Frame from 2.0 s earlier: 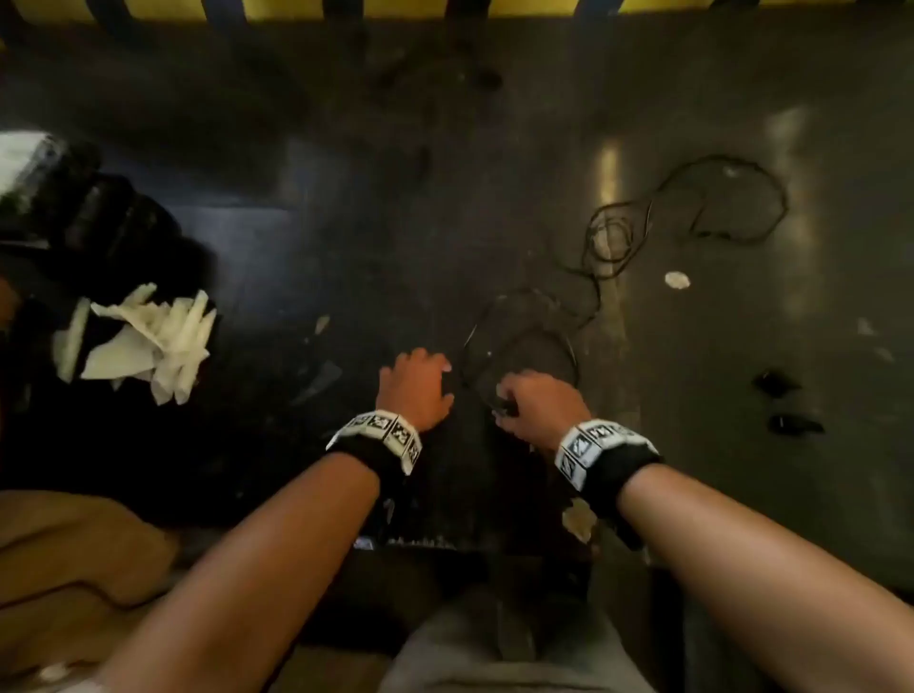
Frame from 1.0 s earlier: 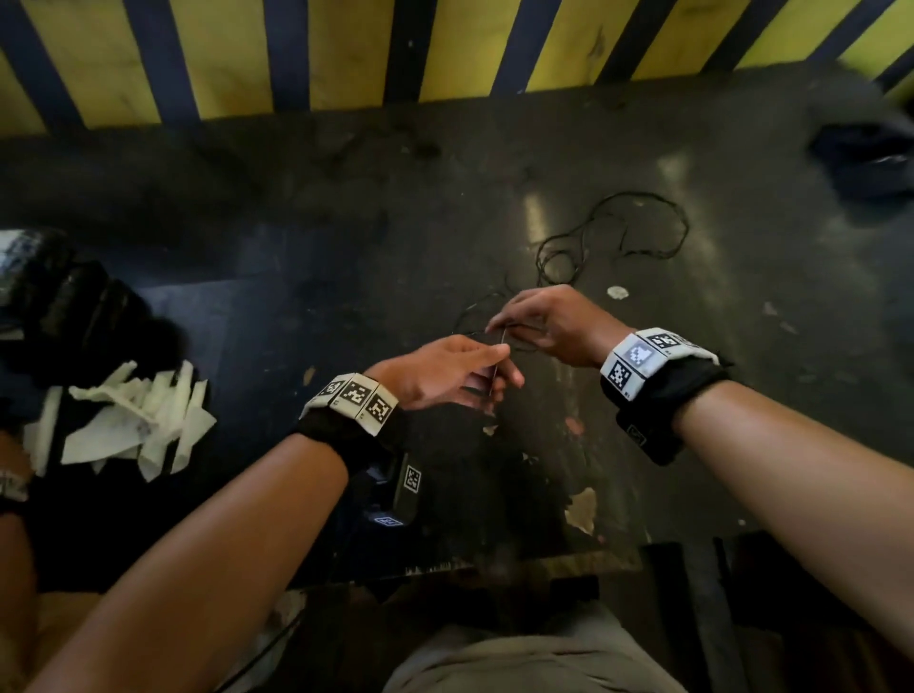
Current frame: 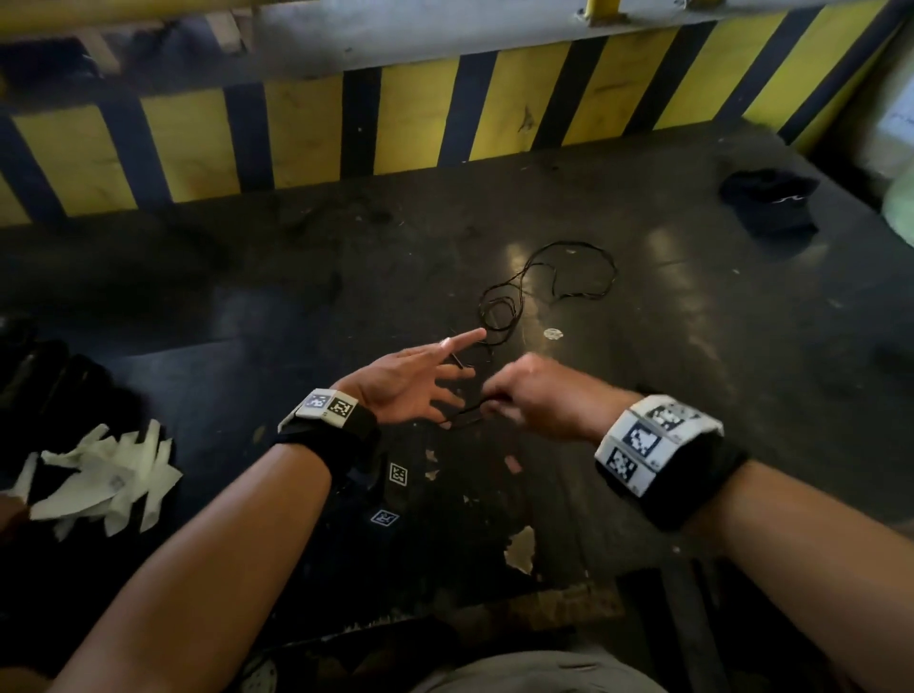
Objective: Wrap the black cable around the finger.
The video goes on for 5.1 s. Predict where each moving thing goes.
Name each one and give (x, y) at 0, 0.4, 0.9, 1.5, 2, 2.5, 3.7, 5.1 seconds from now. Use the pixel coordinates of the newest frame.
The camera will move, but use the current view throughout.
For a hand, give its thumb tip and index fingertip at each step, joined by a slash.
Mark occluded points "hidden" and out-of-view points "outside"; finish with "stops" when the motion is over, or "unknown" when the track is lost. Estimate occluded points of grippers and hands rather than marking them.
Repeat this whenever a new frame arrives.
black cable: (503, 307) (495, 347) (472, 343) (461, 306) (474, 315) (462, 354) (416, 340) (434, 324)
left hand: (457, 347)/(478, 335) (487, 375)/(509, 372) (466, 351)/(510, 351) (426, 248)/(462, 235) (434, 287)/(461, 284) (469, 341)/(497, 341) (404, 283)/(435, 270) (435, 284)/(479, 267)
right hand: (484, 408)/(480, 415) (488, 296)/(487, 297) (486, 310)/(479, 306) (456, 437)/(460, 445) (467, 422)/(465, 426) (475, 280)/(470, 280) (432, 413)/(421, 426) (447, 372)/(438, 381)

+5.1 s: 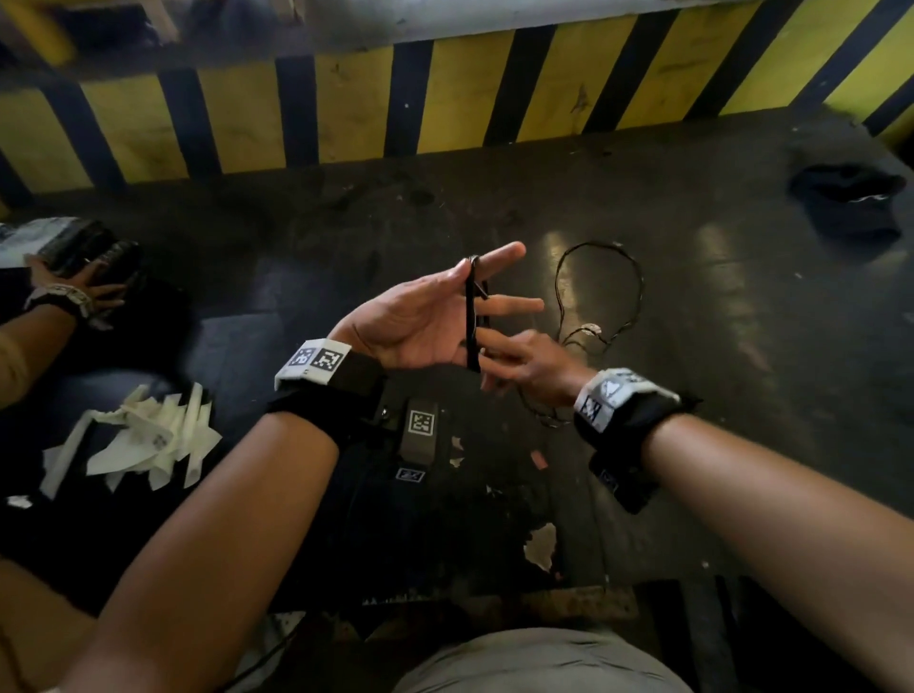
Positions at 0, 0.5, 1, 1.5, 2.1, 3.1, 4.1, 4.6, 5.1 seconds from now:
black cable: (473, 314) (465, 320) (472, 360) (470, 354) (451, 300) (439, 379) (438, 371) (439, 369) (439, 354)
left hand: (479, 275)/(526, 259) (462, 268)/(495, 256) (488, 324)/(509, 325) (482, 314)/(523, 316) (447, 247)/(492, 227) (453, 348)/(479, 351) (437, 330)/(480, 326) (437, 326)/(481, 327) (433, 302)/(481, 309)
right hand: (480, 363)/(471, 372) (456, 402)/(450, 414) (499, 306)/(500, 314) (488, 277)/(487, 272) (470, 356)/(455, 358) (472, 306)/(459, 320) (460, 283)/(446, 288) (462, 289)/(449, 291) (464, 330)/(455, 332)

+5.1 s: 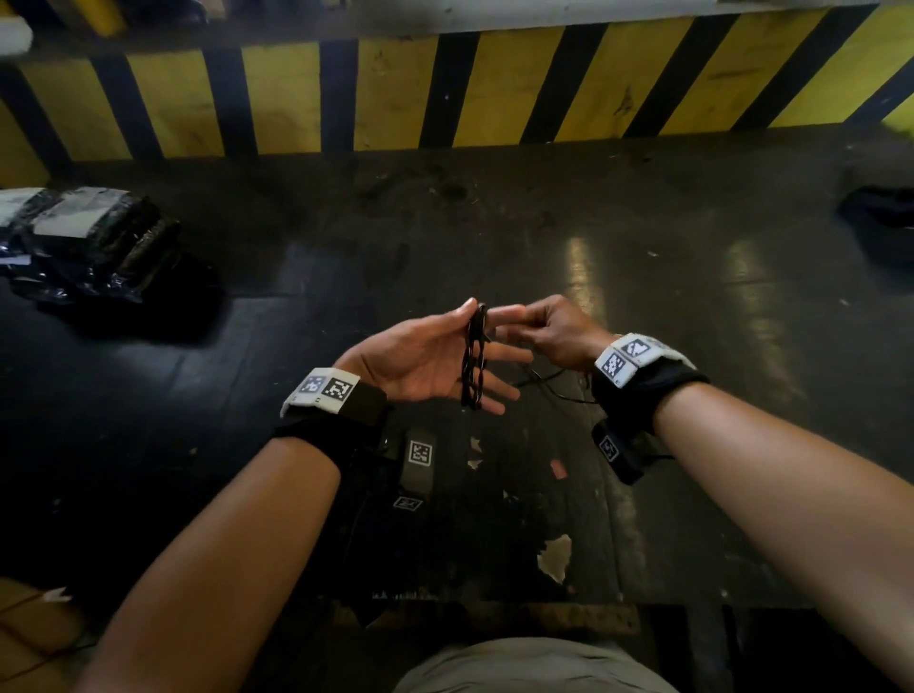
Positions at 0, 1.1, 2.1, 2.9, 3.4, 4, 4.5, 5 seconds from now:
black cable: (474, 357) (494, 384) (470, 304) (486, 392) (471, 352) (473, 296) (479, 378) (503, 374)
left hand: (477, 305)/(523, 315) (514, 341)/(548, 354) (479, 250)/(517, 246) (507, 350)/(535, 361) (485, 303)/(539, 307) (475, 244)/(515, 244) (509, 335)/(528, 345) (521, 334)/(570, 340)
right hand: (500, 334)/(489, 334) (526, 307)/(521, 306) (478, 416)/(464, 414) (520, 272)/(507, 279) (520, 324)/(509, 322) (485, 431)/(479, 433) (541, 314)/(527, 316) (539, 300)/(525, 296)

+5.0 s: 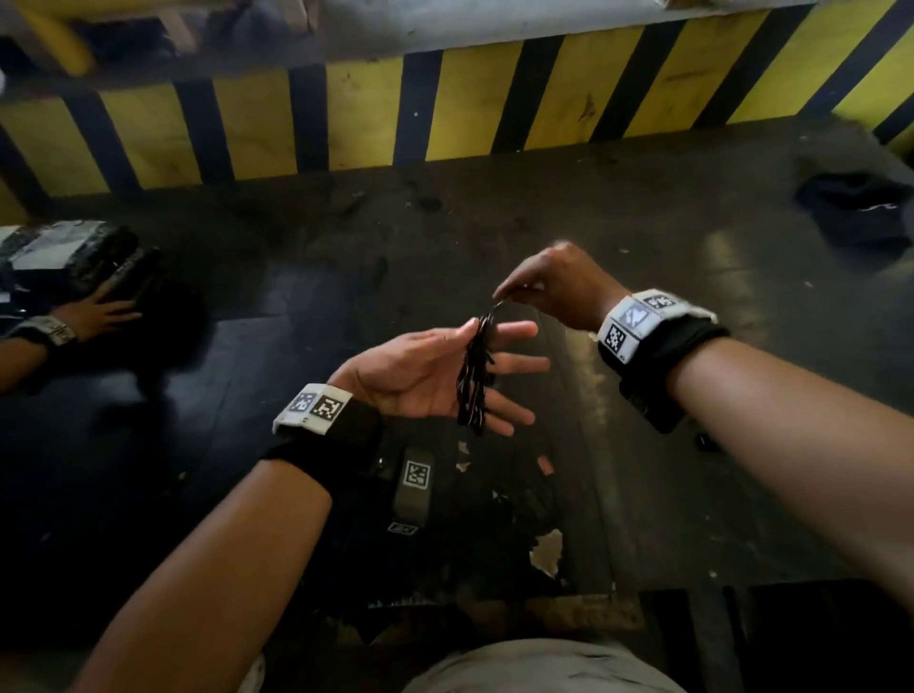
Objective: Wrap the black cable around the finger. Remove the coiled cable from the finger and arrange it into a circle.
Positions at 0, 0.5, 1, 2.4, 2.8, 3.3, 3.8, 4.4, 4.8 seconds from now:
black cable: (476, 373) (456, 294) (451, 360) (467, 379) (491, 375) (532, 371) (568, 374) (583, 355) (580, 357)
left hand: (485, 331)/(534, 335) (458, 245)/(503, 240) (458, 323)/(483, 328) (467, 332)/(441, 350) (471, 330)/(476, 362) (519, 321)/(515, 351) (559, 337)/(557, 360) (571, 322)/(574, 338) (566, 323)/(565, 337)
right hand: (507, 300)/(495, 297) (472, 411)/(465, 411) (485, 384)/(479, 390) (483, 376)/(472, 371) (505, 356)/(508, 371) (542, 359)/(542, 365) (579, 350)/(578, 355) (617, 350)/(598, 352) (589, 365)/(585, 364)

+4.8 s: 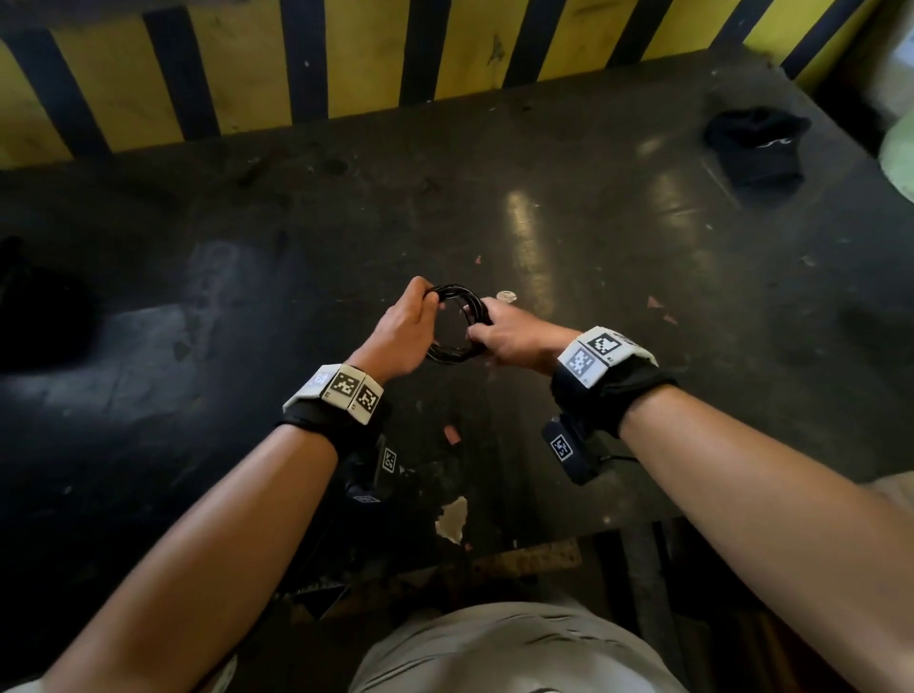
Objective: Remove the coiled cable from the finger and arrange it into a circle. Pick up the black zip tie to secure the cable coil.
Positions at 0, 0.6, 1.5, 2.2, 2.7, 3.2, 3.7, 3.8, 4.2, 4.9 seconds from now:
black cable: (454, 324) (469, 341) (496, 330) (511, 343) (511, 347) (535, 360) (540, 374) (537, 379) (531, 386) (482, 388)
small black tie: hidden hidden hidden hidden (615, 393) (608, 393) (589, 396) (586, 399) (582, 412) (522, 371)
left hand: (437, 291)/(440, 305) (472, 304)/(471, 329) (487, 298)/(495, 303) (507, 306)/(513, 315) (514, 312)/(520, 323) (539, 327)/(544, 336) (543, 340)/(550, 349) (541, 345)/(548, 354) (535, 354)/(544, 361) (484, 352)/(497, 360)
right hand: (460, 333)/(460, 331) (492, 326)/(489, 317) (513, 319)/(508, 309) (540, 316)/(537, 330) (636, 365)/(633, 358) (619, 384)/(616, 385) (589, 393)/(593, 394) (589, 394)/(593, 396) (580, 411)/(576, 407) (528, 371)/(526, 374)

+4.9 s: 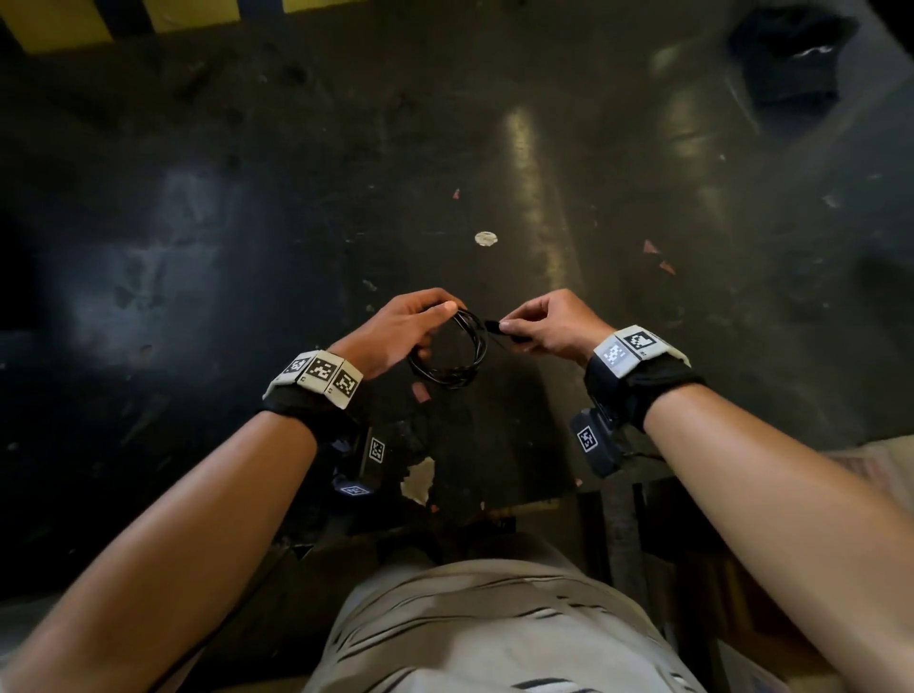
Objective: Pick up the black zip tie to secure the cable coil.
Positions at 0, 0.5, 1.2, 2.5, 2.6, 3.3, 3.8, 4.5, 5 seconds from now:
black cable: (448, 347) (440, 347) (438, 348) (490, 343) (491, 348) (611, 359) (654, 343) (644, 350) (591, 335)
small black tie: (496, 327) (457, 324) (454, 326) (501, 330) (508, 331) (642, 354) (686, 342) (676, 347) (621, 322)
small black tie: (584, 312) (584, 312) (584, 312) (584, 312) (584, 312) (580, 313) (577, 313) (574, 308) (536, 331)
left hand: (451, 306)/(466, 316) (445, 302)/(462, 312) (440, 302)/(455, 310) (493, 295)/(495, 296) (500, 298)/(497, 298) (601, 331)/(601, 324) (576, 313)/(580, 305) (573, 311)/(572, 304) (542, 329)/(542, 326)
right hand: (502, 328)/(500, 331) (465, 314)/(461, 307) (474, 315)/(465, 315) (496, 330)/(506, 310) (503, 340)/(512, 318) (632, 357)/(626, 333) (675, 343)/(673, 318) (667, 348)/(666, 325) (611, 330)/(602, 302)

